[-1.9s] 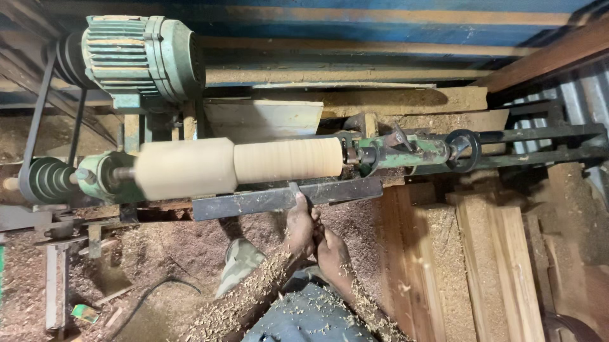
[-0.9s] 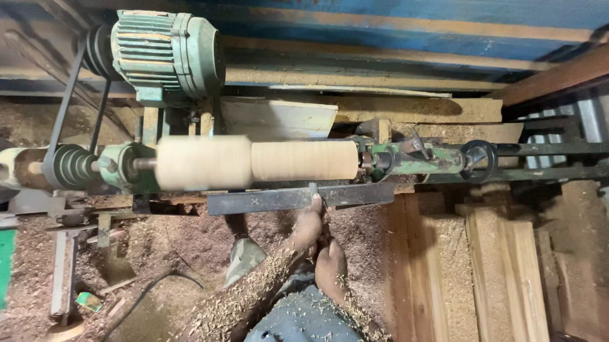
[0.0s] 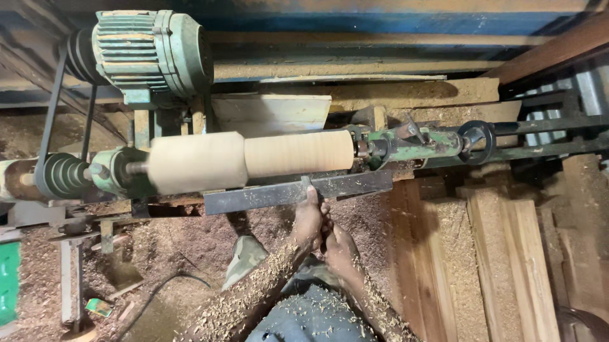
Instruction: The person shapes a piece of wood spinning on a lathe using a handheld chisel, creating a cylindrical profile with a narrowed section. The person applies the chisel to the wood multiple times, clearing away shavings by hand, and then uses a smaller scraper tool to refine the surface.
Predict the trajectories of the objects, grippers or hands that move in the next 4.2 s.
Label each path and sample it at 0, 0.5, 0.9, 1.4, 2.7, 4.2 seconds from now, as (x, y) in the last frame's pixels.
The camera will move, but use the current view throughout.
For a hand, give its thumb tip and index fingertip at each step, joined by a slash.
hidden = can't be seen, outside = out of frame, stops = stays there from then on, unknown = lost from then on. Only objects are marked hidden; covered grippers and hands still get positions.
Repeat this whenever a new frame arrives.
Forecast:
narrow steel chisel: (313, 199) (310, 199) (308, 199) (295, 201) (317, 201) (324, 201)
left hand: (310, 188)/(322, 207) (304, 188)/(321, 204) (305, 189)/(320, 204) (292, 187)/(305, 206) (314, 190)/(328, 208) (321, 193)/(334, 206)
right hand: (329, 229)/(321, 228) (331, 223)/(323, 232) (314, 234)/(308, 237) (310, 228)/(303, 236) (329, 228)/(322, 230) (332, 238)/(325, 234)

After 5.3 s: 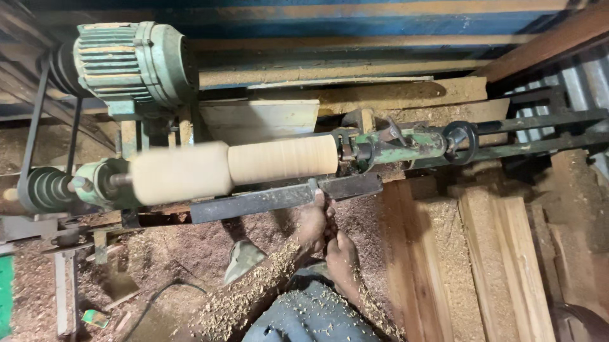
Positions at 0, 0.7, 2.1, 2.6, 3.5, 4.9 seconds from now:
narrow steel chisel: (319, 202) (325, 202) (332, 199) (330, 200) (323, 203) (309, 207)
left hand: (319, 192)/(329, 208) (325, 193)/(336, 206) (333, 196)/(336, 206) (329, 190)/(340, 205) (323, 195)/(328, 203) (309, 194)/(322, 212)
right hand: (332, 240)/(322, 243) (336, 241)/(327, 242) (336, 239)/(328, 240) (334, 237)/(326, 240) (329, 239)/(320, 238) (320, 245)/(311, 243)

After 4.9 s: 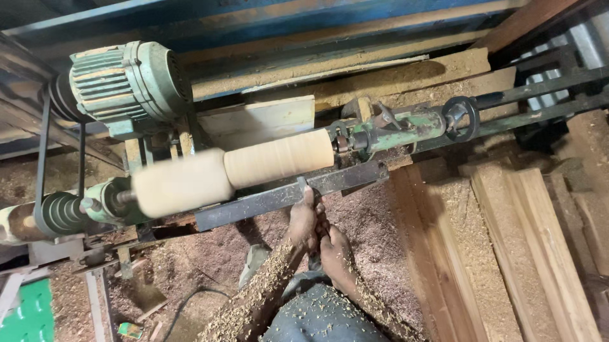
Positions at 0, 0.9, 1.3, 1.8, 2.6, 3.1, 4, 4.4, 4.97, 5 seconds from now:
narrow steel chisel: (309, 199) (300, 196) (304, 197) (318, 195) (315, 195) (327, 192) (338, 188) stops
left hand: (307, 187)/(322, 204) (297, 188)/(309, 200) (302, 186)/(312, 203) (317, 187)/(328, 201) (314, 184)/(324, 197) (325, 182)/(337, 196) (338, 178)/(346, 196) (340, 179)/(350, 191) (341, 185)/(349, 196) (341, 185)/(349, 198)
right hand: (323, 236)/(315, 236) (317, 236)/(310, 237) (323, 234)/(314, 233) (329, 232)/(320, 234) (332, 233)/(324, 233) (343, 233)/(336, 230) (352, 228)/(346, 227) stops

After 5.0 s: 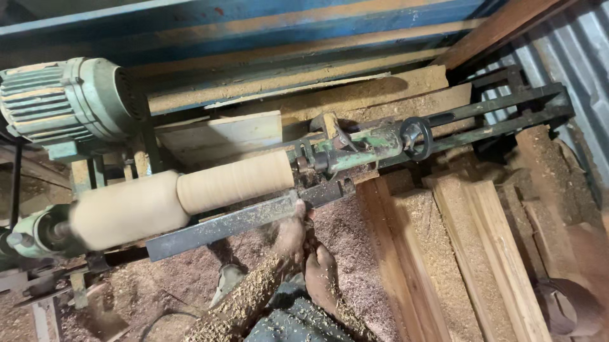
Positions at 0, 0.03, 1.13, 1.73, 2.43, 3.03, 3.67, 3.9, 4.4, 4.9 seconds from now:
narrow steel chisel: (301, 212) (301, 212) (295, 212) (292, 214) (293, 213) (303, 207) (296, 224) (245, 239) (247, 222) (285, 222)
left hand: (302, 206)/(311, 217) (303, 206)/(311, 219) (294, 199)/(305, 218) (291, 200)/(303, 212) (291, 203)/(303, 217) (310, 201)/(315, 210) (20, 204)/(44, 189) outside unknown
right hand: (312, 254)/(304, 251) (312, 254)/(304, 251) (312, 247)/(307, 250) (309, 250)/(303, 251) (310, 250)/(303, 250) (306, 249)/(298, 245) (289, 252)/(294, 246) (231, 241)/(237, 234) (242, 250)/(250, 242) (288, 251)/(295, 228)

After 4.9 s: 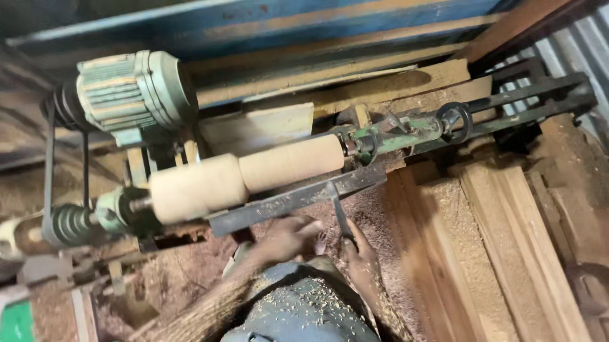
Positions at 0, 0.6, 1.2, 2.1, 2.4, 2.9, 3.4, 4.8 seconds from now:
narrow steel chisel: (341, 215) (337, 206) (330, 203) (255, 251) (212, 265) (179, 222) (163, 177) (189, 214)
partly turned wooden block: (245, 175) (245, 175) (245, 175) (255, 171) (253, 175) (252, 171) (255, 169) (258, 169)
left hand: (313, 218)/(317, 224) (330, 191)/(347, 202) (322, 190)/(342, 202) (248, 233)/(264, 235) (202, 244)/(218, 244) (199, 204)/(185, 182) (184, 152)/(177, 169) (209, 201)/(200, 178)
right hand: (345, 242)/(350, 221) (345, 236)/(344, 209) (343, 233)/(341, 212) (330, 179)/(318, 134) (334, 177)/(321, 138) (328, 159)/(318, 139) (359, 140)/(349, 130) (356, 159)/(368, 135)

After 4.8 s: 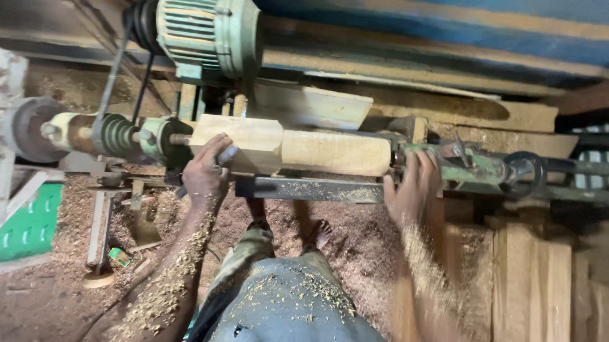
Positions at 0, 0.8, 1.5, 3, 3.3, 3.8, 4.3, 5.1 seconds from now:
narrow steel chisel: (207, 171) (208, 171) (91, 260) hidden hidden hidden hidden hidden
wide flat scraper chisel: hidden hidden hidden (165, 212) (292, 233) (295, 233) (305, 207) (299, 202)
left hand: (229, 165)/(228, 140) (224, 152)/(225, 134) (88, 263)/(105, 258) (60, 159)/(92, 161) outside unknown
right hand: (390, 176)/(413, 156) (278, 235)/(278, 219) (120, 277)/(121, 264) (190, 232)/(201, 207) (276, 230)/(289, 215) (283, 265)/(298, 255) (300, 242)/(306, 228) (294, 233)/(297, 217)

